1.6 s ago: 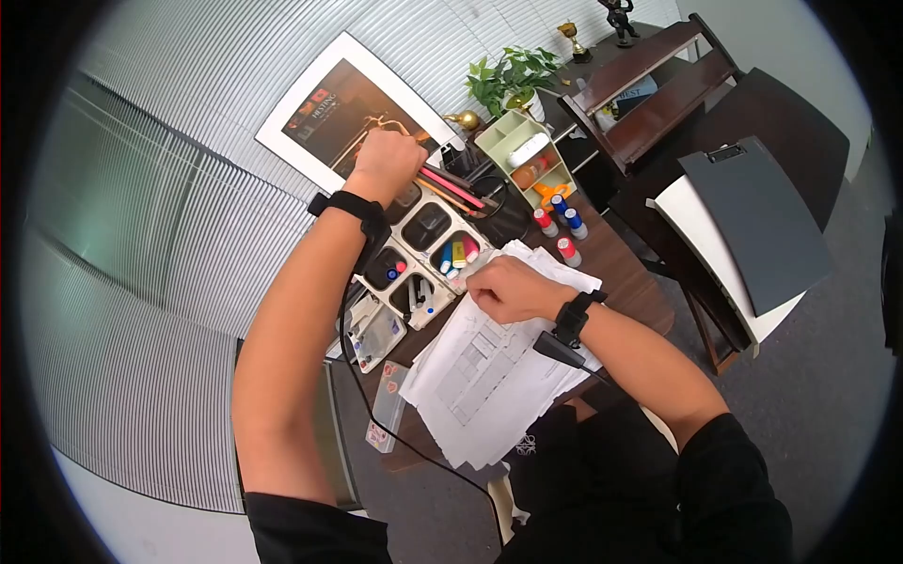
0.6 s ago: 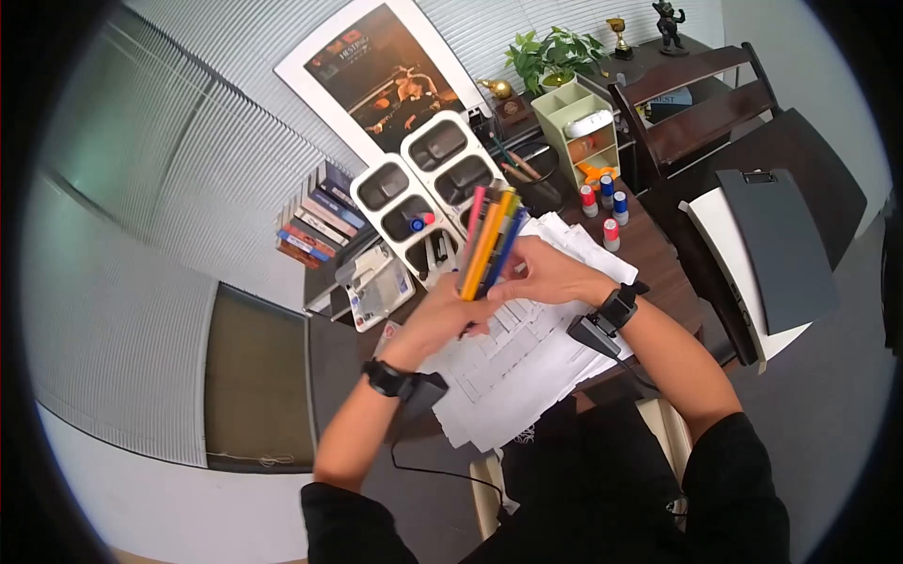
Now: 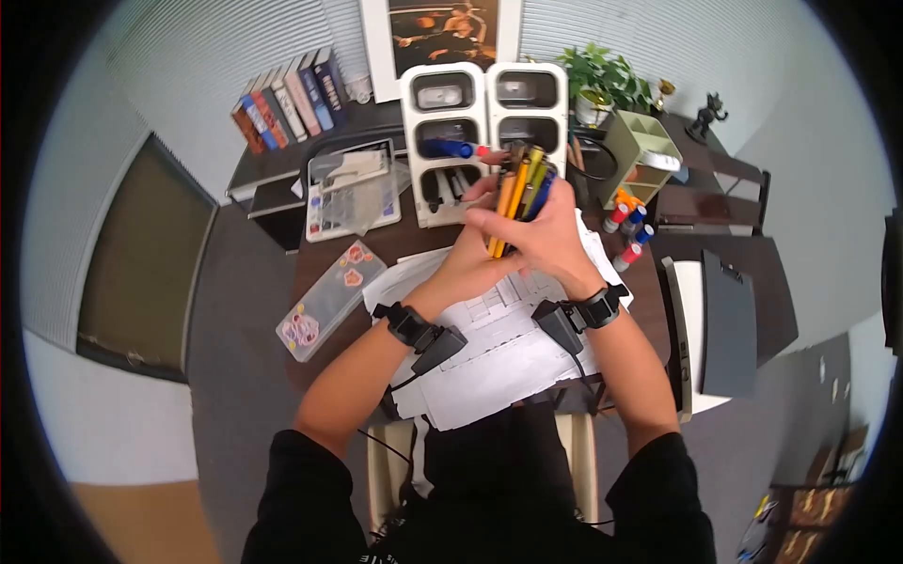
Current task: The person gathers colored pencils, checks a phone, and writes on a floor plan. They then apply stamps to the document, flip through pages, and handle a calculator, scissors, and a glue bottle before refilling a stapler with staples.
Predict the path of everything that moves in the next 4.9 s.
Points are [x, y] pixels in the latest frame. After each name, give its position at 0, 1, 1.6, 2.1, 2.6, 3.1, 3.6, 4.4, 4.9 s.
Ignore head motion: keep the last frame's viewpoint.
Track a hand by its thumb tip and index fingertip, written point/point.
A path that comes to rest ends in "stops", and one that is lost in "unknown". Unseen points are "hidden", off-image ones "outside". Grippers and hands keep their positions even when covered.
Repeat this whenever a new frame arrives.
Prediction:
bunch of colored pencils: [518, 200] [523, 225] [524, 225] [521, 235] [519, 232] [513, 228] [513, 227] [526, 237] [543, 225]
left hand: [531, 258]/[527, 209] [532, 268]/[523, 211] [533, 266]/[523, 216] [530, 279]/[518, 224] [526, 279]/[518, 233] [537, 271]/[523, 227] [539, 271]/[529, 228] [529, 272]/[528, 241] [533, 286]/[534, 256]
right hand: [472, 214]/[484, 173] [477, 233]/[493, 216] [478, 243]/[481, 205] [481, 244]/[484, 225] [481, 253]/[477, 213] [508, 224]/[505, 188] [509, 223]/[497, 187] [479, 240]/[496, 222] [529, 191]/[539, 189]

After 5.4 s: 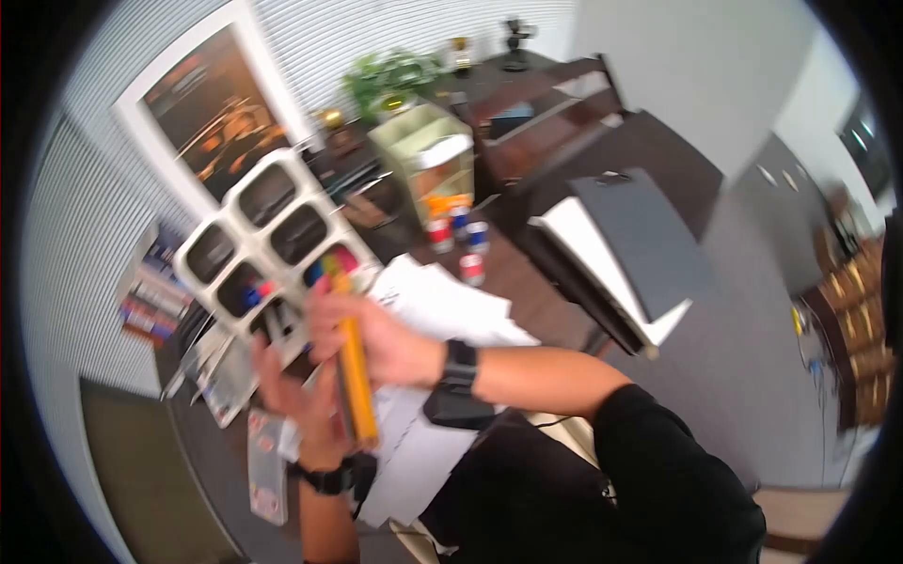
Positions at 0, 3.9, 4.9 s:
bunch of colored pencils: [350, 355] hidden [325, 361]
left hand: [348, 371]/[299, 350] [372, 369]/[352, 355] [363, 352]/[355, 341]
right hand: [316, 300]/[323, 297] [607, 508]/[607, 503] [594, 485]/[594, 483]

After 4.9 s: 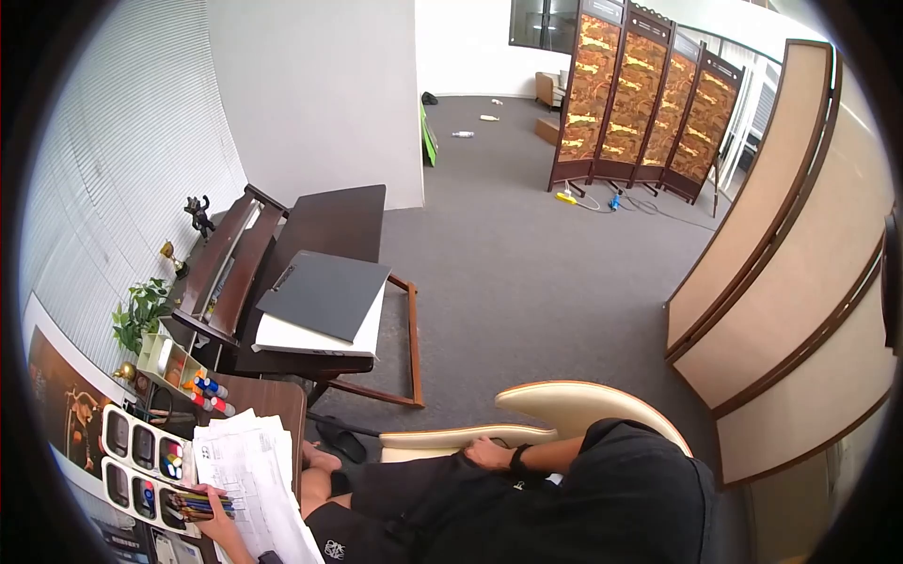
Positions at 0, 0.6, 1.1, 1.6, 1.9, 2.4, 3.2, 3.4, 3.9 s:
black smartphone: hidden hidden [461, 446] [410, 443] [398, 447] [383, 467] stops
right hand: [466, 461]/[469, 460] [506, 468]/[493, 469] [486, 447]/[480, 452] [424, 425]/[395, 452] [413, 429]/[389, 448] [414, 493]/[377, 459] [406, 485]/[378, 461] [403, 480]/[380, 463] [402, 476]/[383, 461]

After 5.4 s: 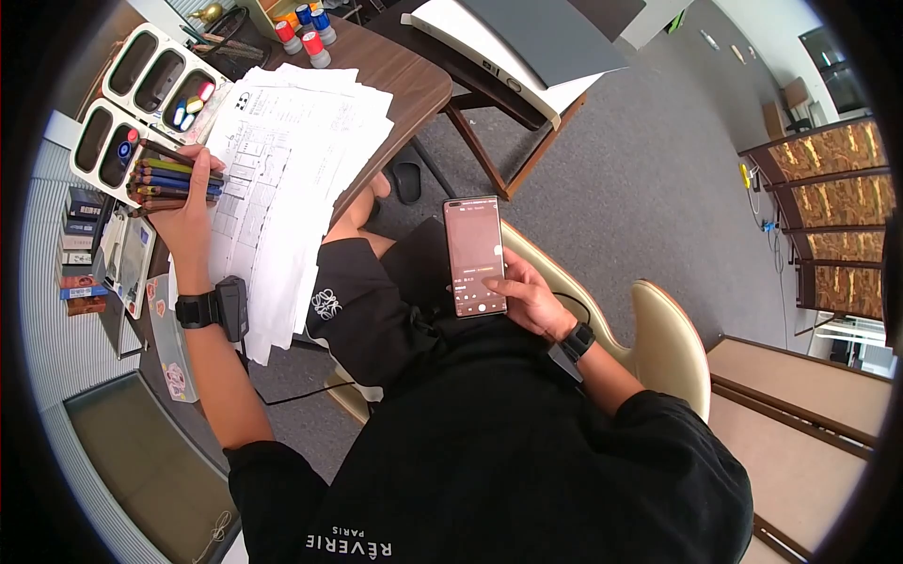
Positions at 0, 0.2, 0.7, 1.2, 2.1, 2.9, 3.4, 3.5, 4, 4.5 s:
black smartphone: [476, 257] [475, 255] [474, 254] [472, 254] [472, 254] [486, 261] [498, 256] [499, 255] [505, 253] [540, 251]
right hand: [488, 282]/[474, 241] [488, 288]/[475, 241] [489, 296]/[474, 240] [490, 291]/[473, 240] [490, 288]/[471, 240] [540, 242]/[470, 245] [529, 240]/[477, 245] [530, 241]/[479, 245] [534, 236]/[484, 244] [556, 248]/[532, 250]

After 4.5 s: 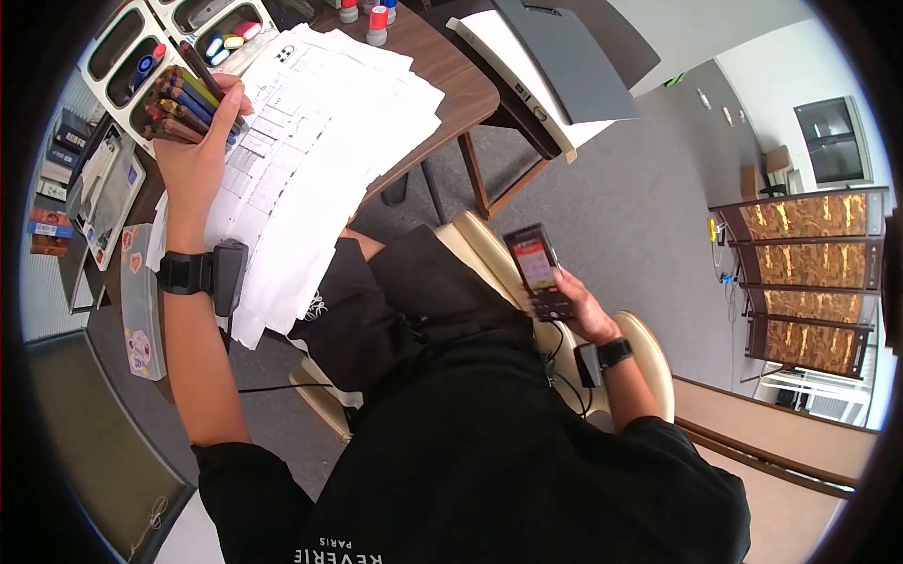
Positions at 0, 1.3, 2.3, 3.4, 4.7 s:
bunch of colored pencils: [189, 110] [205, 102] [198, 100] [180, 99] [127, 120]
dark brown pencil with silver end: [210, 82] [219, 74] [212, 77] [204, 75] [245, 23]
left hand: [236, 89]/[238, 87] [236, 90]/[237, 86] [229, 89]/[231, 87] [216, 87]/[225, 81] [164, 89]/[165, 86]
right hand: [557, 272]/[531, 270] [528, 355]/[520, 336] [524, 288]/[515, 281] [207, 72]/[222, 58] [224, 57]/[229, 61]

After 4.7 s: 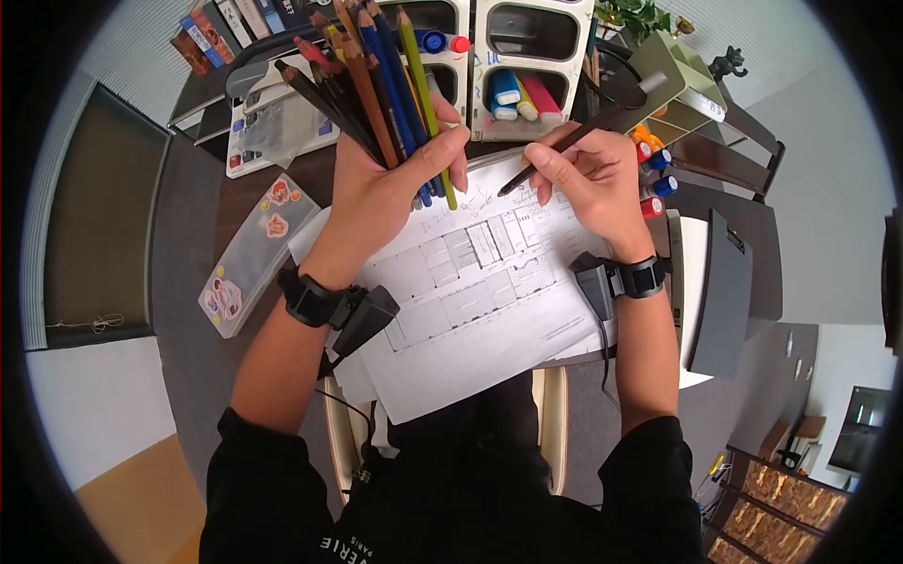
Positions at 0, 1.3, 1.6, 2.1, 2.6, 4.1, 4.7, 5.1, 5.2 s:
dark brown pencil with silver end: [576, 137] [579, 176] [579, 176] [577, 179] [578, 180] [607, 160] [605, 164] [595, 170] [591, 167]
right hand: [532, 153]/[529, 156] [516, 204]/[516, 193] [516, 205]/[516, 196] [515, 209]/[515, 199] [515, 210]/[514, 200] [562, 153]/[540, 158] [554, 160]/[537, 165] [535, 179]/[526, 168] [532, 182]/[523, 169]

